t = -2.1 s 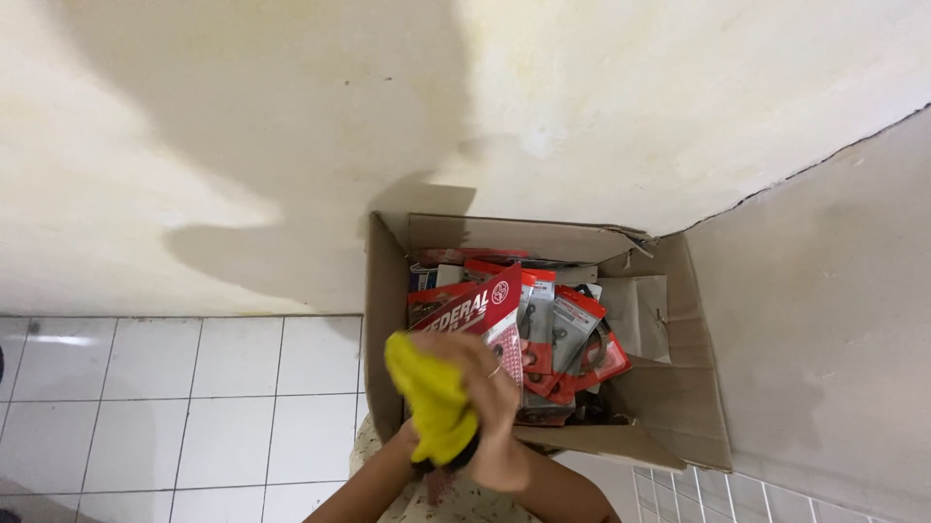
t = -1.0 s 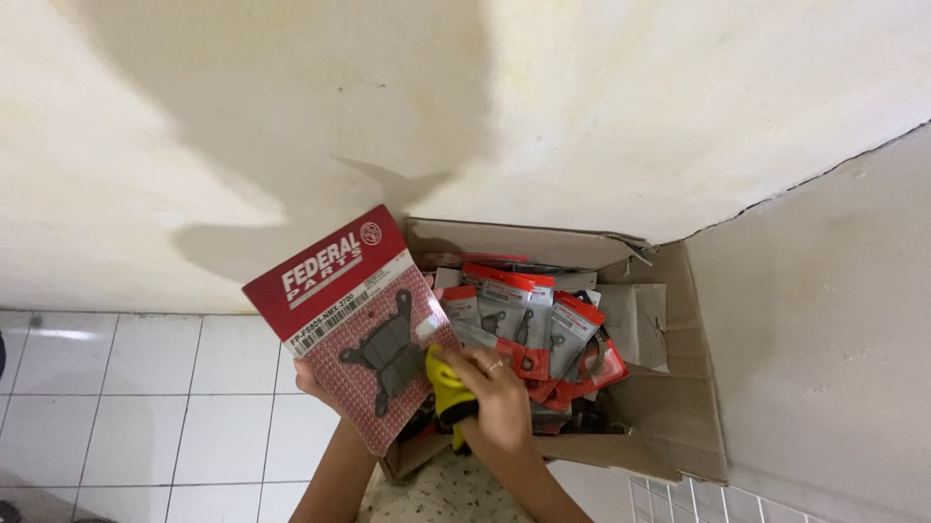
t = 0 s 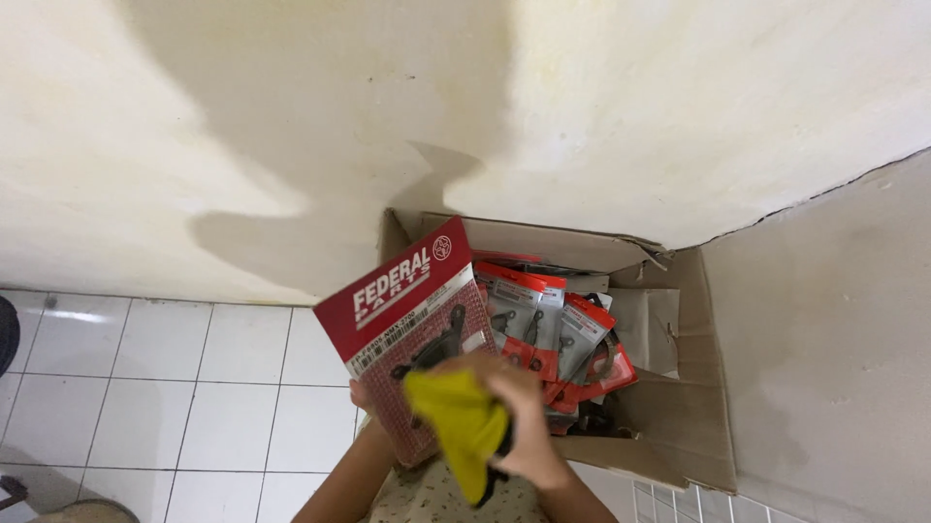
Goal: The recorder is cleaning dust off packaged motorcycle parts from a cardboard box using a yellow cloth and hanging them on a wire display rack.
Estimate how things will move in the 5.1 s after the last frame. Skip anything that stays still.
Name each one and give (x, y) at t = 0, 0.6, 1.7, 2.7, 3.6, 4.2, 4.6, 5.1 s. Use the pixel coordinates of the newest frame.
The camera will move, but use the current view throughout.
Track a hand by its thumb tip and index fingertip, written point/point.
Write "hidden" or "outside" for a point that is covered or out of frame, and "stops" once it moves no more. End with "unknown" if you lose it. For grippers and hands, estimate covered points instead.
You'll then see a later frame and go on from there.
yellow cloth with black trim: (463, 424) (527, 342) (464, 399) (497, 352) (482, 341) (507, 320) (466, 361) (438, 394)
red Federal Parts brake pad pack: (410, 337) (434, 346) (478, 361) (464, 362) (460, 363) (453, 363) (444, 350) (462, 329)
left hand: (346, 378)/(391, 329) (380, 361)/(413, 351) (428, 351)/(477, 358) (442, 367)/(479, 352) (451, 379)/(466, 345) (419, 399)/(466, 343) (394, 341)/(463, 324) (410, 322)/(464, 315)
right hand: (438, 426)/(450, 375) (526, 336)/(544, 299) (450, 387)/(456, 346) (484, 353)/(497, 318) (469, 339)/(483, 303) (516, 340)/(527, 276) (481, 393)/(473, 331) (444, 411)/(415, 382)

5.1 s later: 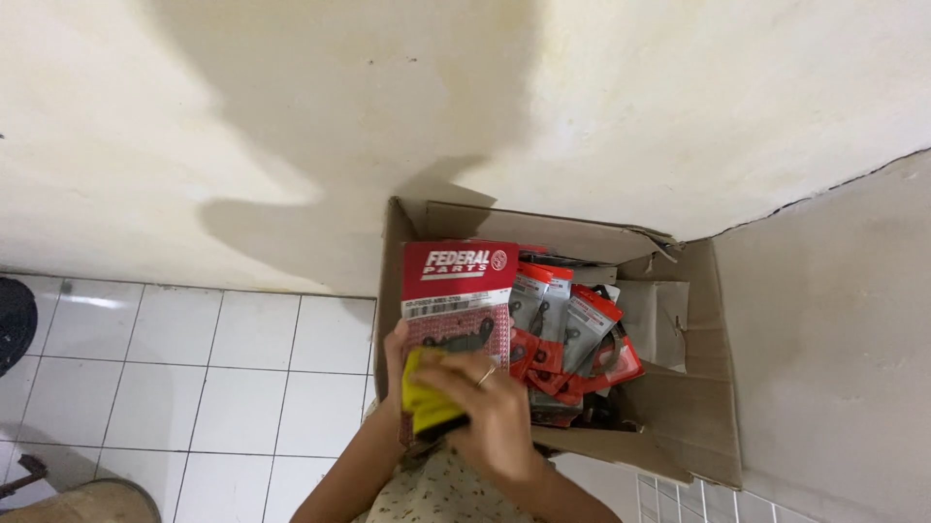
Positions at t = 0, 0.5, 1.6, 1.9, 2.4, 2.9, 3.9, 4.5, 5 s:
yellow cloth with black trim: (432, 394) (448, 432) (483, 381) (503, 345) (569, 315) (495, 330) (506, 319) (485, 365) (420, 445)
red Federal Parts brake pad pack: (455, 327) (414, 319) (422, 325) (461, 350) (461, 357) (489, 340) (439, 344) (425, 326) (398, 304)
left hand: (402, 321)/(457, 313) (342, 311)/(391, 289) (362, 305)/(440, 290) (424, 344)/(477, 345) (413, 374)/(479, 342) (453, 360)/(486, 343) (391, 388)/(444, 329) (370, 344)/(416, 323) (362, 323)/(417, 270)
right hand: (438, 410)/(408, 382) (435, 422)/(424, 407) (493, 397)/(472, 359) (496, 344)/(498, 312) (553, 312)/(575, 282) (494, 314)/(531, 290) (517, 320)/(520, 286) (486, 364)/(485, 318) (409, 449)/(406, 395)

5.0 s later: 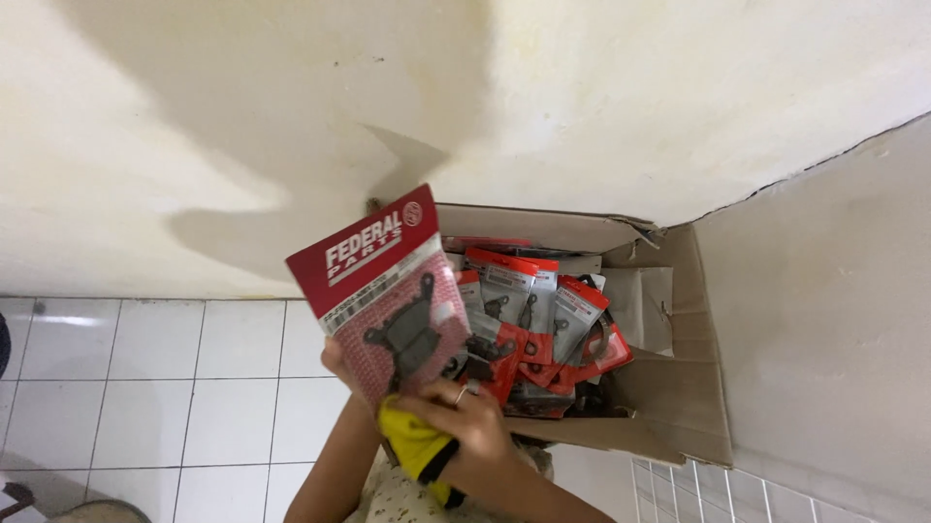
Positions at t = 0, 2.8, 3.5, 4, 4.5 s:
yellow cloth with black trim: (417, 445) outside hidden hidden hidden
red Federal Parts brake pad pack: (387, 302) outside hidden hidden hidden
left hand: (350, 325)/(405, 265) outside unknown
right hand: (407, 449)/(400, 395) outside unknown

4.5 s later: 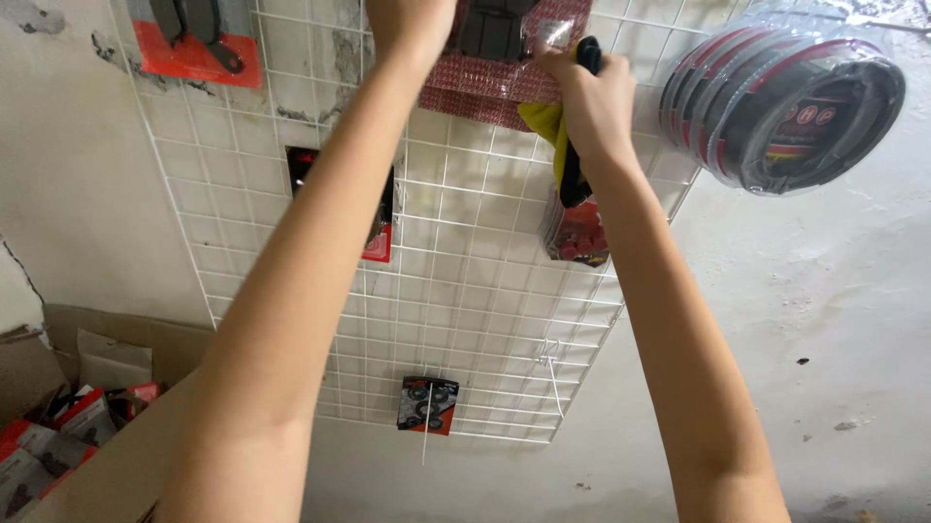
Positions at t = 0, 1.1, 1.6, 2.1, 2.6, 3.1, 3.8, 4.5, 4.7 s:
yellow cloth with black trim: (561, 128) (46, 229) (133, 396) (129, 492) outside (124, 475) (140, 484) (22, 505) outside
right hand: (546, 51)/(549, 81) outside (27, 474)/(85, 451) outside outside (71, 495)/(88, 487) outside outside outside

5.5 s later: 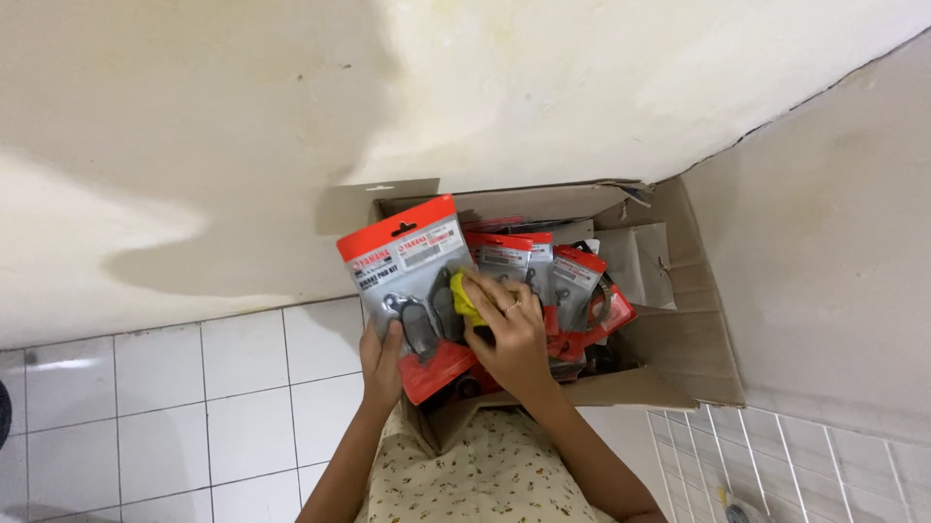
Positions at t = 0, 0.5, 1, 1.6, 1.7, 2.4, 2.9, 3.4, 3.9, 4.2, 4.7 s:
yellow cloth with black trim: (468, 299) (477, 298) (483, 348) (473, 361) (456, 358) (452, 314) (449, 352) (513, 345) (506, 338) (514, 338) (488, 327)
red and silver Yamaha brake pad pack: (417, 298) (427, 295) (405, 282) (404, 285) (409, 284) (416, 291) (409, 288) (404, 303) (426, 307) (434, 313) (440, 314)
left hand: (392, 321)/(401, 305) (404, 322)/(408, 308) (381, 311)/(393, 301) (380, 312)/(388, 295) (387, 312)/(393, 295) (383, 321)/(395, 300) (376, 317)/(390, 305) (376, 346)/(374, 316) (365, 317)/(414, 292) (371, 315)/(428, 292) (381, 309)/(443, 291)
right hand: (466, 322)/(464, 283) (469, 302)/(464, 274) (477, 361)/(479, 333) (448, 356)/(450, 334) (440, 354)/(441, 335) (441, 301)/(441, 278) (446, 368)/(437, 323) (531, 323)/(518, 288) (525, 350)/(525, 290) (523, 344)/(508, 310) (514, 336)/(553, 262)

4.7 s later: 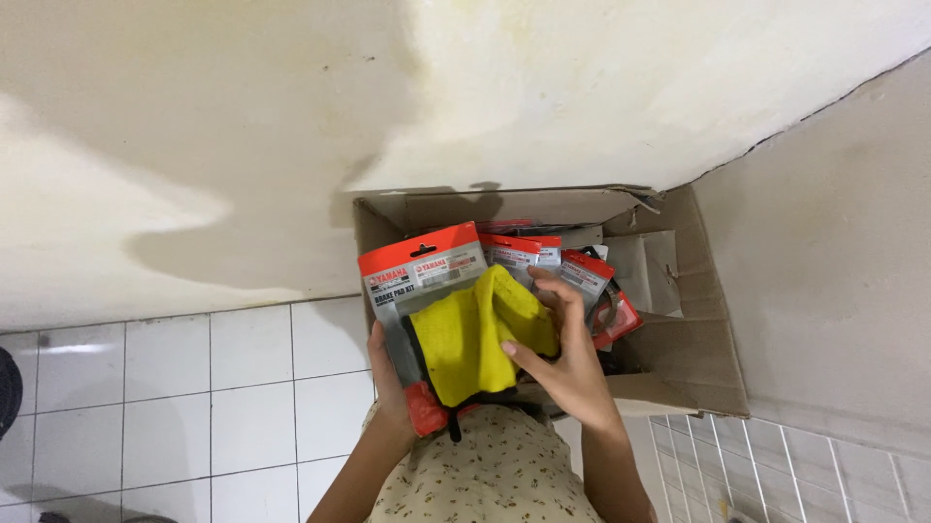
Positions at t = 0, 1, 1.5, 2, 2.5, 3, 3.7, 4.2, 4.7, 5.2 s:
yellow cloth with black trim: (477, 337) (489, 333) (529, 291) (457, 309) (462, 319) (450, 361) (455, 312) (439, 335) (478, 319) (472, 317)
red and silver Yamaha brake pad pack: (433, 325) (405, 317) (410, 312) (418, 322) (435, 335) (426, 336) (437, 341) (441, 339) stops
left hand: (376, 321)/(438, 304) (342, 320)/(394, 293) (343, 316)/(393, 293) (360, 317)/(411, 295) (377, 321)/(424, 304) (365, 322)/(422, 306) (372, 323)/(424, 310) (372, 323)/(431, 310) (378, 322)/(424, 310) (375, 315)/(420, 303)
right hand: (502, 346)/(539, 274) (531, 338)/(535, 332) (591, 328)/(567, 285) (519, 359)/(517, 349) (478, 403)/(437, 343) (527, 337)/(465, 332) (572, 313)/(511, 286) (469, 344)/(449, 325) (500, 303)/(507, 294) (507, 353)/(486, 314)

